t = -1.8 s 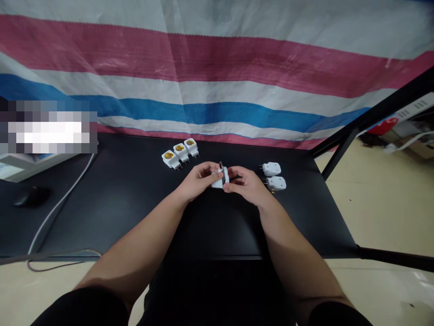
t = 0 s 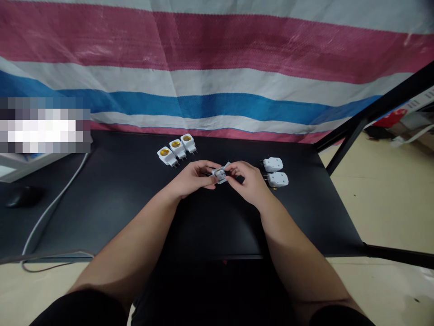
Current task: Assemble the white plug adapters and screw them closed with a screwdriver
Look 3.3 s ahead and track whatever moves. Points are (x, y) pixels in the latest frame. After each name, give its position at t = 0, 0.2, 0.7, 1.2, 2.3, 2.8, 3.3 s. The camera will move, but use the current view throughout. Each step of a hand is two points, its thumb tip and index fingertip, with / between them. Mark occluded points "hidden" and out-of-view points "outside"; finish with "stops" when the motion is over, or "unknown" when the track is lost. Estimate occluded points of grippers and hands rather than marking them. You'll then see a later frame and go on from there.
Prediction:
white plug adapter body: (220, 175) (220, 177) (217, 170) (216, 171) (208, 163) (212, 165) (212, 165)
left hand: (220, 181)/(222, 169) (221, 184)/(223, 170) (221, 180)/(220, 163) (224, 183)/(224, 165) (212, 167)/(208, 155) (215, 171)/(213, 156) (215, 171)/(213, 156)

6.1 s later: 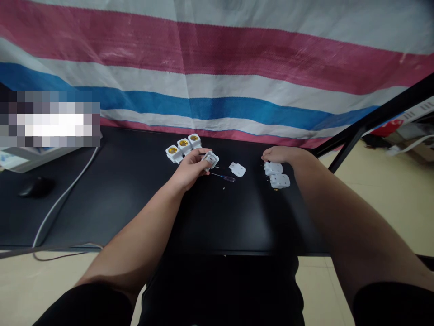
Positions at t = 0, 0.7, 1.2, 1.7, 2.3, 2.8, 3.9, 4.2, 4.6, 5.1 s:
white plug adapter body: (211, 160) (210, 161) (213, 162) (215, 163) (216, 164) (219, 167) (210, 158) (212, 159) (217, 163) (218, 165)
left hand: (212, 164)/(211, 152) (213, 164)/(211, 152) (215, 165)/(215, 154) (217, 168)/(217, 156) (217, 168)/(219, 156) (221, 172)/(223, 158) (212, 162)/(211, 150) (214, 164)/(212, 151) (222, 169)/(219, 157) (224, 174)/(222, 160)

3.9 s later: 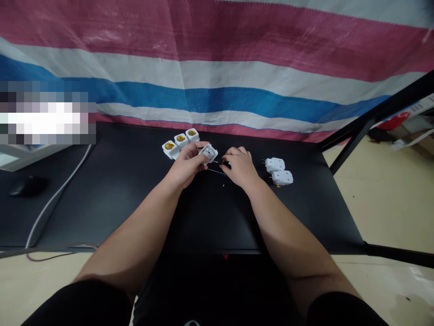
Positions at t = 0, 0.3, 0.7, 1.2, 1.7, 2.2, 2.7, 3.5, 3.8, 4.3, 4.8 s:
white plug adapter body: (208, 154) (211, 154) (216, 159) (216, 161) (215, 159) (212, 158) (216, 163) (217, 164) (219, 164) (216, 157) (218, 160)
left hand: (210, 158)/(209, 145) (213, 160)/(211, 146) (221, 165)/(218, 152) (223, 170)/(221, 155) (216, 163)/(217, 151) (213, 160)/(214, 149) (218, 165)/(219, 155) (224, 172)/(225, 160) (221, 167)/(223, 156) (217, 163)/(217, 148) (221, 168)/(223, 152)
right hand: (221, 164)/(220, 165) (230, 156)/(227, 157) (225, 160)/(221, 161) (224, 163)/(226, 163) (230, 167)/(231, 168) (225, 186)/(223, 187) (225, 164)/(224, 166) (220, 169)/(228, 170) (221, 167)/(231, 164) (222, 167)/(228, 165) (226, 162)/(228, 160)

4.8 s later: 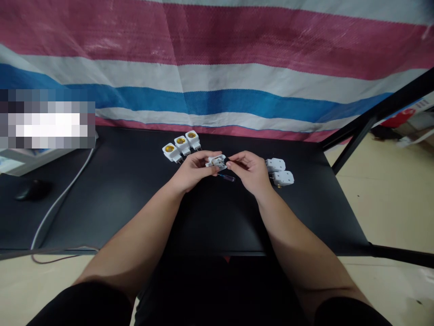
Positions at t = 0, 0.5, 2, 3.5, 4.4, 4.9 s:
white plug adapter cover: hidden hidden (237, 166) (223, 165) (226, 161) (224, 162)
right hand: (225, 164)/(228, 161) (225, 164)/(227, 163) (235, 169)/(232, 162) (223, 166)/(227, 160) (221, 171)/(225, 159) (224, 169)/(228, 155)

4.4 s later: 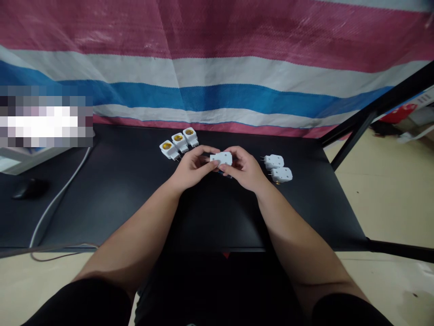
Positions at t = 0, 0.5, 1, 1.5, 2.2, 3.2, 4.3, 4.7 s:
white plug adapter body: (220, 160) (220, 161) (212, 155) (212, 154) (210, 159) (197, 153) stops
white plug adapter cover: (222, 158) (220, 158) (212, 151) (212, 151) (211, 156) (199, 153) stops
small screwdriver: (225, 175) (225, 175) hidden hidden hidden (237, 149) (231, 157) (232, 157)
left hand: (219, 164)/(219, 154) (218, 167)/(217, 143) (217, 158)/(208, 150) (215, 156)/(207, 150) (219, 167)/(213, 154) (195, 148)/(202, 143) (209, 159)/(200, 149) (210, 159)/(200, 148)
right hand: (218, 168)/(222, 156) (222, 166)/(225, 152) (213, 172)/(220, 154) (218, 163)/(222, 156) (219, 169)/(224, 155) (238, 152)/(239, 150) (231, 155)/(233, 161) (232, 154)/(235, 164)

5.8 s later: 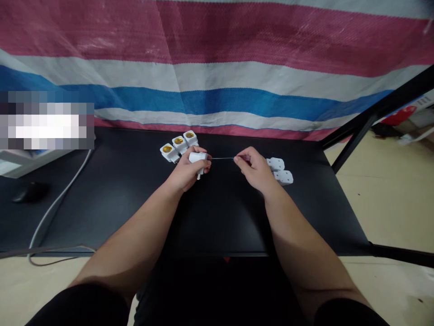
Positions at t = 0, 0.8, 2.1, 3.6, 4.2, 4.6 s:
left hand: (211, 164)/(204, 153) (208, 162)/(200, 151) (205, 155)/(200, 151) (210, 165)/(200, 150) (209, 150)/(202, 153) (204, 152)/(201, 156)

